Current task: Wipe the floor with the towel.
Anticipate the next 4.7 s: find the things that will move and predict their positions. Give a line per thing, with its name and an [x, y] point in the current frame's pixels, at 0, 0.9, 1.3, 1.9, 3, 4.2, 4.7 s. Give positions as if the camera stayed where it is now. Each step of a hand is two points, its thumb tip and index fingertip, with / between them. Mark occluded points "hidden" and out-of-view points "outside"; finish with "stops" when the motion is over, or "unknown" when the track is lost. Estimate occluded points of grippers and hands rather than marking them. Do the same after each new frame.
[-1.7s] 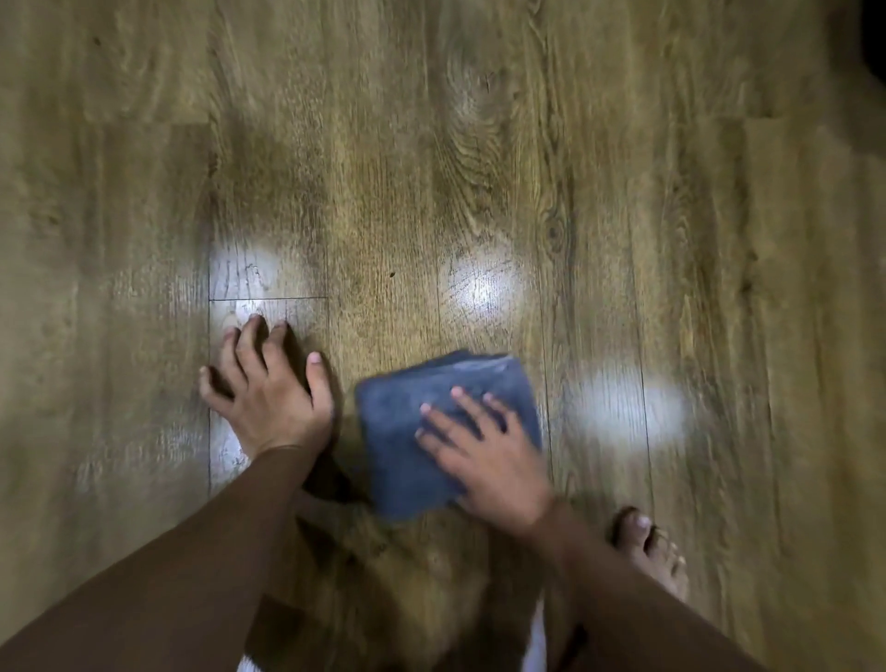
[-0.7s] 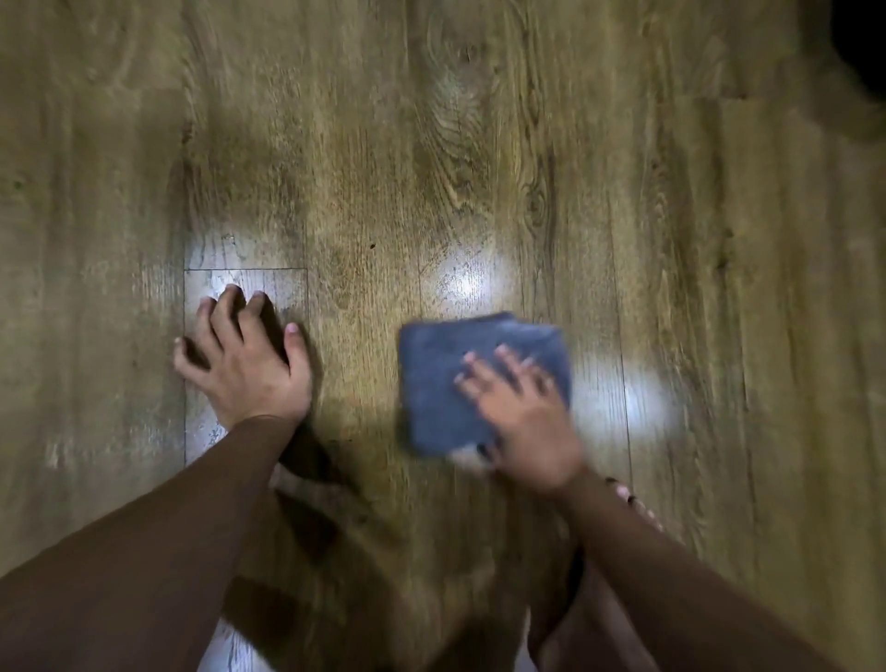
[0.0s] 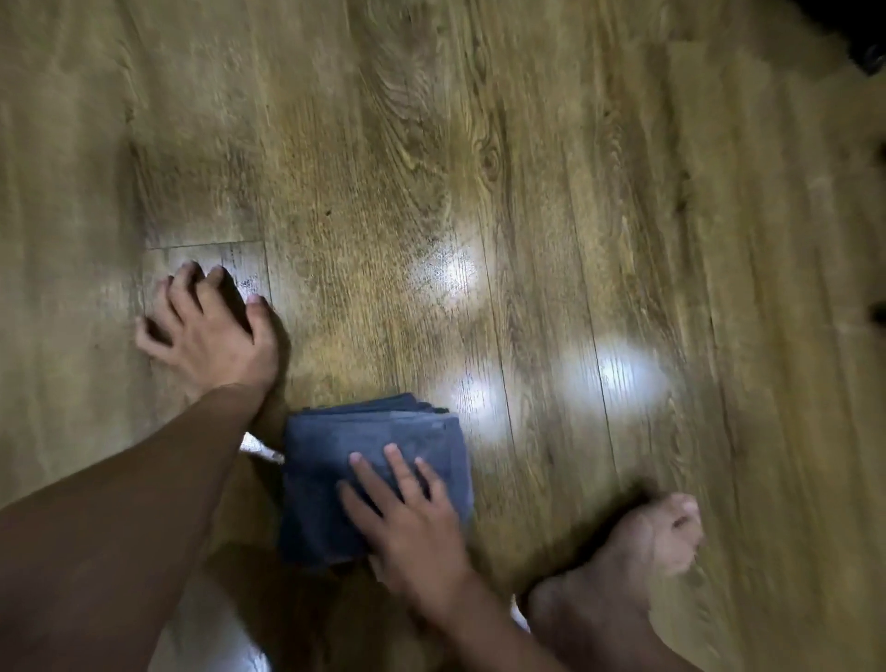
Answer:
blue folded towel: [375, 479] [427, 569] [747, 360] [595, 417] [682, 85] [663, 285] [697, 96]
left hand: [247, 300]/[211, 283] [401, 322]/[382, 288] [563, 315]/[552, 277] [527, 268]/[514, 246] [521, 271]/[506, 248] stops
right hand: [369, 549]/[346, 491] [431, 626]/[407, 596] [711, 383]/[738, 353] [629, 445]/[596, 430] [665, 120]/[668, 81] [655, 338]/[646, 285] [680, 127]/[677, 87]

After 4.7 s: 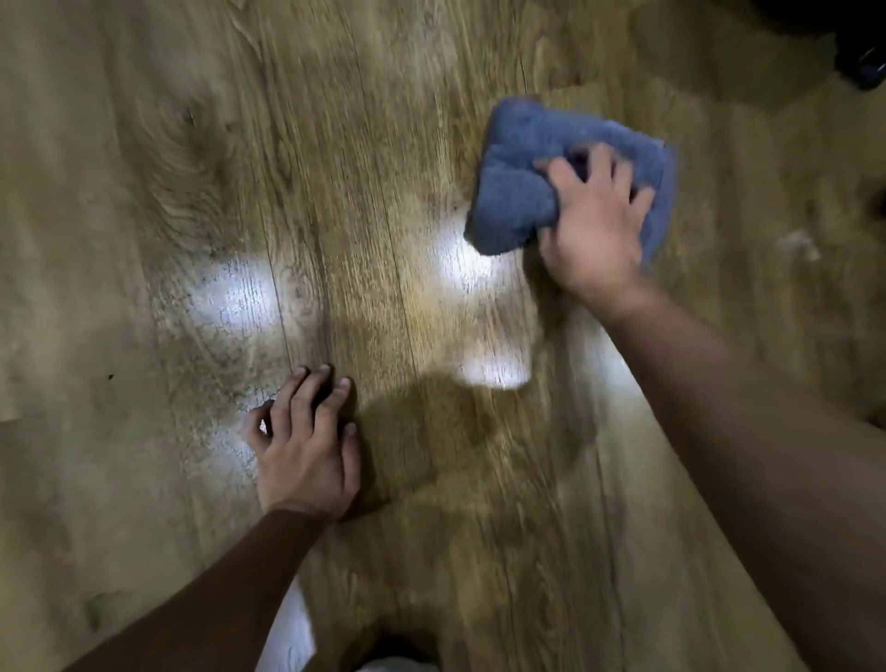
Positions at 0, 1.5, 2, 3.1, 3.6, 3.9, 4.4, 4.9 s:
blue folded towel: [570, 180] [518, 444] [546, 400] [279, 47] [170, 180] outside [76, 133] [113, 54]
left hand: [346, 425]/[334, 384] [348, 427]/[341, 389] [105, 286]/[100, 264] [36, 275]/[38, 238] [34, 285]/[22, 226] [36, 282]/[29, 229] stops
right hand: [551, 222]/[546, 166] [496, 518]/[486, 444] [492, 423]/[541, 372] [249, 90]/[269, 28] [189, 242]/[142, 158] [229, 34]/outside [104, 187]/[32, 117] [90, 124]/[75, 28]

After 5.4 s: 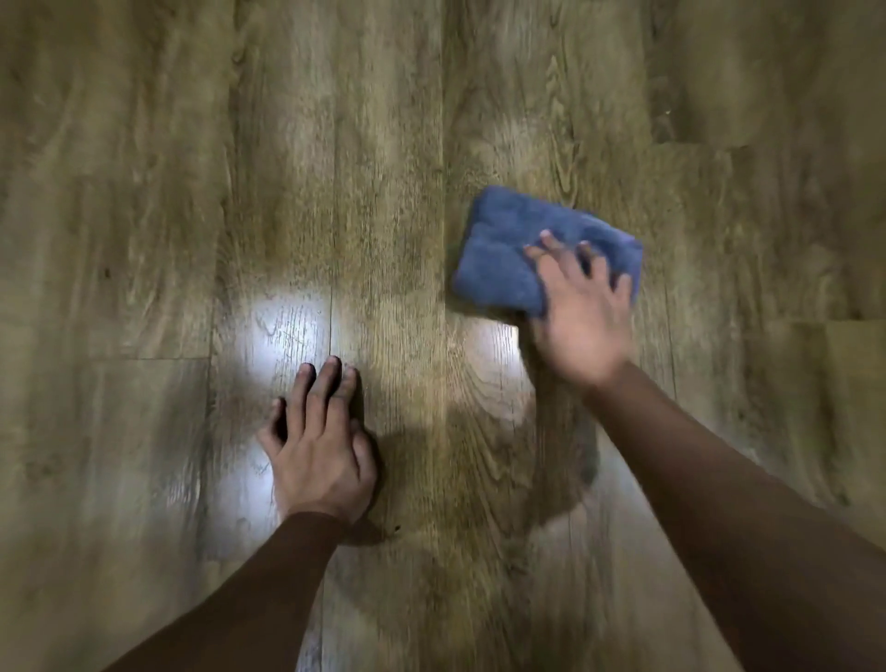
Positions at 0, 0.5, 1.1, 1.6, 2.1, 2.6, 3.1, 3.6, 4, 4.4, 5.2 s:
blue folded towel: [545, 256] [607, 248] [596, 270] [423, 480] outside [332, 355] [284, 559] [607, 537] [435, 626] outside outside
left hand: [355, 427]/[348, 374] [355, 426]/[347, 375] [359, 429]/[351, 376] [297, 435]/[326, 402] [172, 531]/[173, 486] [174, 527]/[170, 473] [156, 530]/[158, 473] [176, 530]/[186, 492] [228, 552]/[222, 526] [242, 554]/[228, 528] outside/[352, 670]
right hand: [537, 305]/[534, 244] [564, 287]/[592, 232] [544, 299]/[575, 251] [378, 539]/[393, 474] outside [305, 384]/[300, 323] [256, 620]/[248, 549] [574, 584]/[606, 517] [387, 664]/[416, 592] outside outside

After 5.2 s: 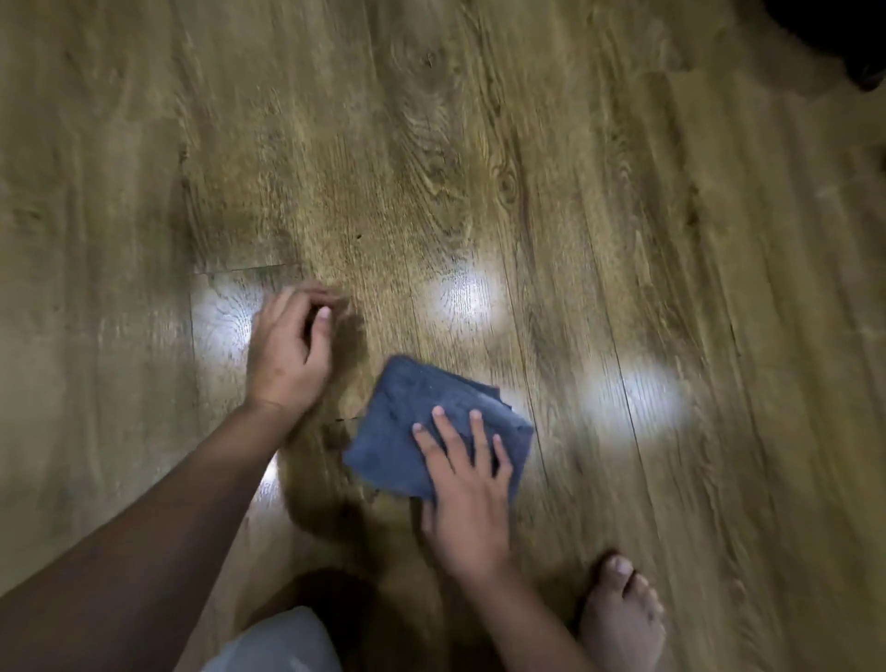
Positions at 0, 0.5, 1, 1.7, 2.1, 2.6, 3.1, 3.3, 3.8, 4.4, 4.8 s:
blue folded towel: [440, 432] [530, 402] [264, 488] [385, 377] [407, 384] [429, 393] [441, 455] [445, 424] [454, 296] [324, 404] [356, 289]
left hand: [322, 309]/[334, 307] [298, 313]/[298, 310] [320, 251]/[319, 305] [372, 338]/[385, 318] [361, 308]/[339, 301] [270, 295]/[260, 266] [302, 340]/[290, 306] [371, 354]/[371, 304] [244, 314]/[236, 279] [121, 324]/[133, 294] [82, 335]/[76, 315]
right hand: [422, 504]/[418, 425] [476, 425]/[517, 372] [254, 464]/[268, 437] [417, 381]/[431, 346] [462, 344]/[484, 315] [382, 397]/[390, 345] [376, 468]/[403, 405] [389, 425]/[400, 370] [410, 283]/[421, 241] [274, 433]/[268, 394] [305, 280]/[315, 243]

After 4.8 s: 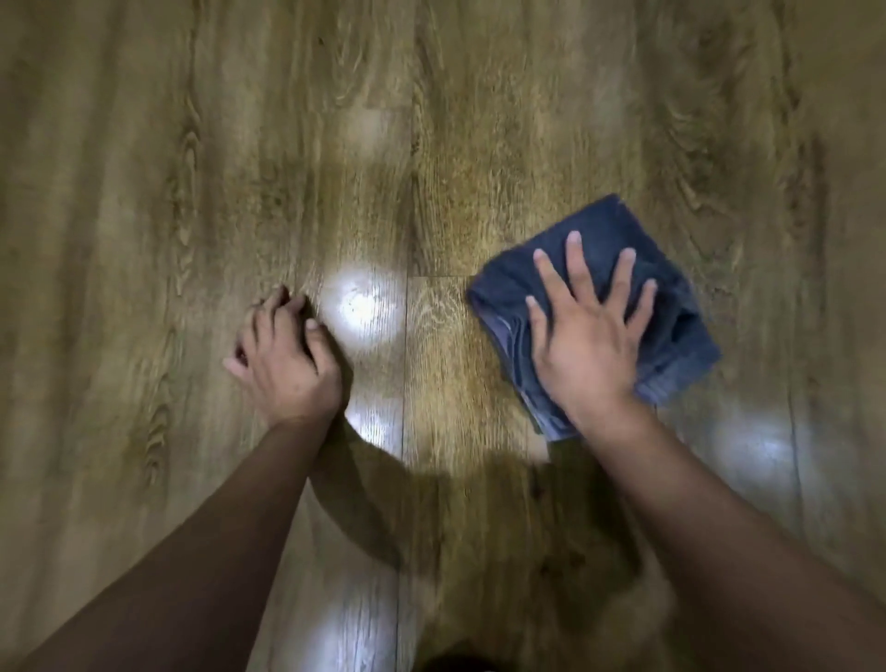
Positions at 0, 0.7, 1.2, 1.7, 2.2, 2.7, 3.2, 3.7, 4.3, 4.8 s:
blue folded towel: [592, 316] [604, 408] [482, 287] [586, 405] [495, 264] [662, 385] [585, 190] [647, 280] [461, 122] [714, 83]
left hand: [310, 327]/[302, 304] [298, 330]/[299, 299] [310, 332]/[302, 303] [306, 335]/[302, 303] [311, 337]/[304, 302] [400, 229]/[388, 214] [392, 198]/[378, 195] [399, 198]/[383, 183] [397, 208]/[377, 182] [396, 206]/[376, 194]
right hand: [536, 299]/[547, 255] [560, 417]/[548, 369] [415, 287]/[423, 242] [546, 423]/[530, 381] [432, 265]/[439, 224] [619, 390]/[606, 354] [527, 173]/[538, 147] [605, 279]/[600, 255] [383, 152]/[413, 94] [635, 86]/[712, 40]

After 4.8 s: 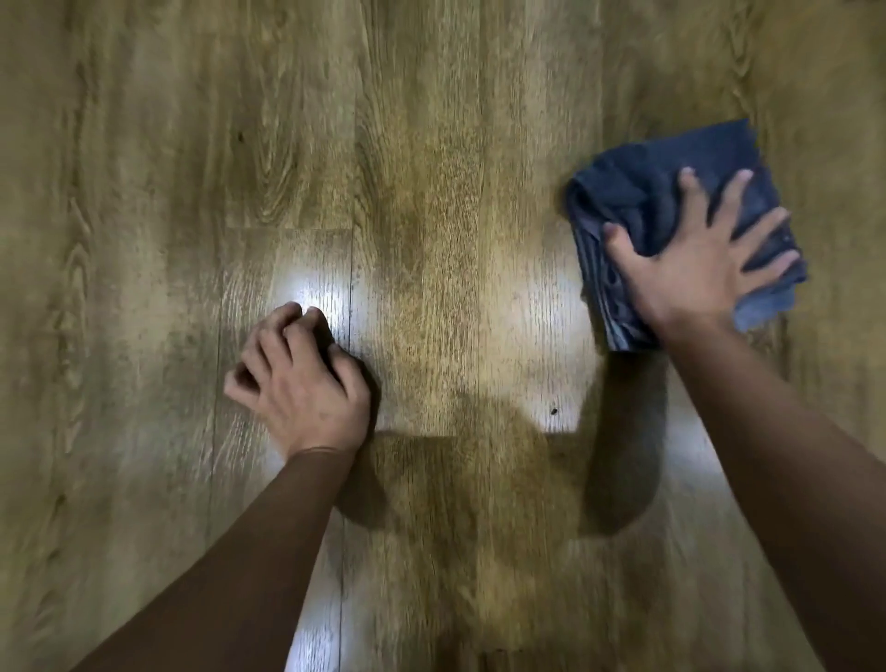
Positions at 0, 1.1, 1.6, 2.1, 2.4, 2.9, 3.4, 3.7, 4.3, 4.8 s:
blue folded towel: [685, 233] [606, 322] [818, 448] [492, 506] [724, 501] [508, 370] [411, 427] [723, 449] [777, 664] outside
left hand: [334, 353]/[312, 330] [337, 336]/[312, 339] [348, 372]/[332, 356] [342, 502]/[309, 457] [269, 479]/[250, 432] [233, 462]/[213, 424] [254, 463]/[210, 430] [305, 460]/[275, 445] [702, 563]/[695, 523] [785, 548]/[789, 512]
right hand: [602, 228]/[685, 178] [552, 334]/[578, 281] [746, 416]/[789, 394] [451, 562]/[458, 495] [657, 504]/[699, 443] [423, 377]/[468, 320] [370, 480]/[368, 408] [661, 469]/[690, 408] [688, 671]/[742, 618] outside

